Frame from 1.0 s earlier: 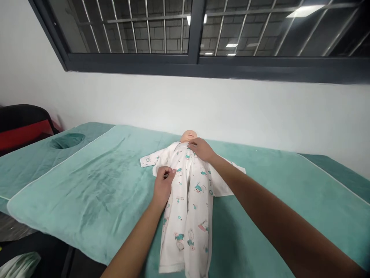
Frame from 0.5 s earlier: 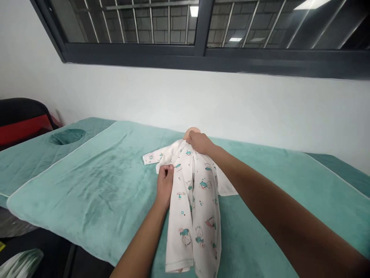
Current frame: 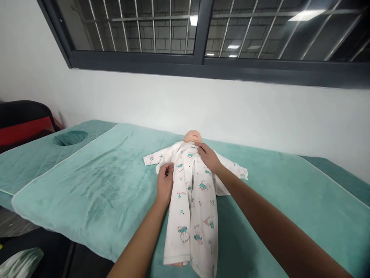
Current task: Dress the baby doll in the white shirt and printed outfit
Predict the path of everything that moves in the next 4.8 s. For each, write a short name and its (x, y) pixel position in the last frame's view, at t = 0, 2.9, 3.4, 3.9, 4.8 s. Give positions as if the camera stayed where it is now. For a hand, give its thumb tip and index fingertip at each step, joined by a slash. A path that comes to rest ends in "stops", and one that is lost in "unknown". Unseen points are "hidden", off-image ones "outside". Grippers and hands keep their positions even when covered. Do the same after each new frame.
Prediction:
white printed baby pants: (192, 204) (215, 219) stops
left hand: (173, 167)/(174, 165) (179, 206)/(187, 209) (156, 180)/(159, 177) (162, 170)/(160, 166) (159, 169)/(159, 166)

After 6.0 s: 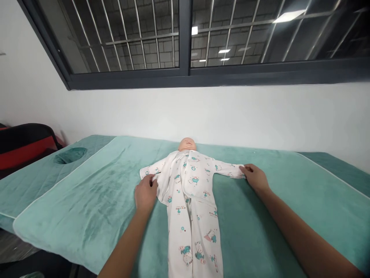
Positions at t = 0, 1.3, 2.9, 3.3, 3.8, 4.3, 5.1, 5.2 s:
left hand: (154, 181)/(154, 177) (189, 201)/(202, 200) (183, 149)/(184, 152) (186, 145)/(186, 148) (189, 146)/(189, 148) (190, 146)/(190, 146) (186, 152)/(187, 146) (186, 151)/(187, 146)
right hand: (239, 168)/(241, 171) (230, 171)/(227, 166) unknown

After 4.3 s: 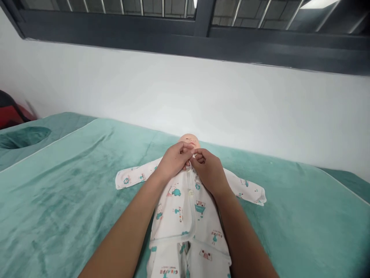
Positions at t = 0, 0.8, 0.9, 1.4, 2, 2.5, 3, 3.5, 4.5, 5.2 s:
left hand: (195, 151)/(195, 150) (189, 159)/(190, 150) (189, 158)/(190, 150) (190, 154)/(193, 149) (189, 154)/(189, 148) (184, 155)/(192, 154) (185, 162)/(187, 165) (190, 173)/(189, 175) (191, 166)/(191, 176) (190, 174)/(188, 176)
right hand: (192, 158)/(190, 155) (193, 156)/(190, 154) (192, 157)/(191, 154) (190, 160)/(190, 157) (191, 159)/(191, 152) (194, 160)/(193, 154) (188, 162)/(195, 168) (196, 171)/(197, 171) (189, 177)/(195, 180) (199, 171)/(201, 177)

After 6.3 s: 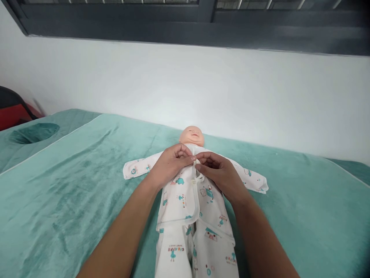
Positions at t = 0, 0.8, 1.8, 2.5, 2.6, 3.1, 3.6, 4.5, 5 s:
left hand: (196, 156)/(192, 158) (194, 162)/(192, 155) (194, 161)/(194, 158) (193, 168)/(190, 171) (193, 173)/(191, 177) (191, 178)/(190, 181) (193, 186)/(193, 184) (196, 177)/(194, 176) (195, 177)/(195, 175)
right hand: (197, 164)/(195, 160) (195, 168)/(193, 157) (199, 160)/(198, 161) (191, 172)/(202, 178) (187, 181)/(201, 184) (201, 182)/(205, 191) (203, 185)/(207, 191) (198, 178)/(200, 186) (198, 178)/(200, 185)

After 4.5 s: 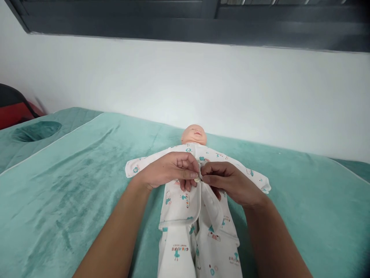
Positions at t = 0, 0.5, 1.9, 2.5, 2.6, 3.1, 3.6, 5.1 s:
white printed baby shirt: (196, 188) (196, 188) (195, 188) (196, 186) (196, 186) (196, 189) (196, 186) (203, 196)
left hand: (200, 176)/(198, 175) (199, 176)/(198, 174) (197, 179)/(193, 170) (194, 175)/(191, 167) (195, 175)/(192, 168) (198, 187)/(196, 178) (199, 175)/(193, 182) (158, 243)/(167, 240)
right hand: (201, 177)/(204, 185) (202, 177)/(203, 184) (194, 180)/(202, 177) (197, 179)/(207, 173) (198, 178)/(207, 173) (199, 182)/(204, 175) (201, 176)/(205, 175) (244, 254)/(236, 251)

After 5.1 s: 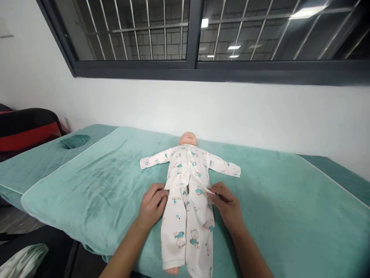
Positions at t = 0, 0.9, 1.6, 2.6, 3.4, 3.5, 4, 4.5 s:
left hand: (164, 193)/(169, 193) (168, 189)/(174, 180) (170, 189)/(172, 191) (166, 176)/(162, 188) (165, 176)/(164, 186) (163, 173)/(163, 176) (151, 161)/(149, 152) (144, 159)/(145, 156)
right hand: (209, 193)/(206, 193) (206, 181)/(207, 171) (202, 158)/(199, 152) (201, 178)/(196, 180) (191, 189)/(178, 190) (195, 187)/(184, 189) (212, 173)/(208, 169) (224, 161)/(225, 155)

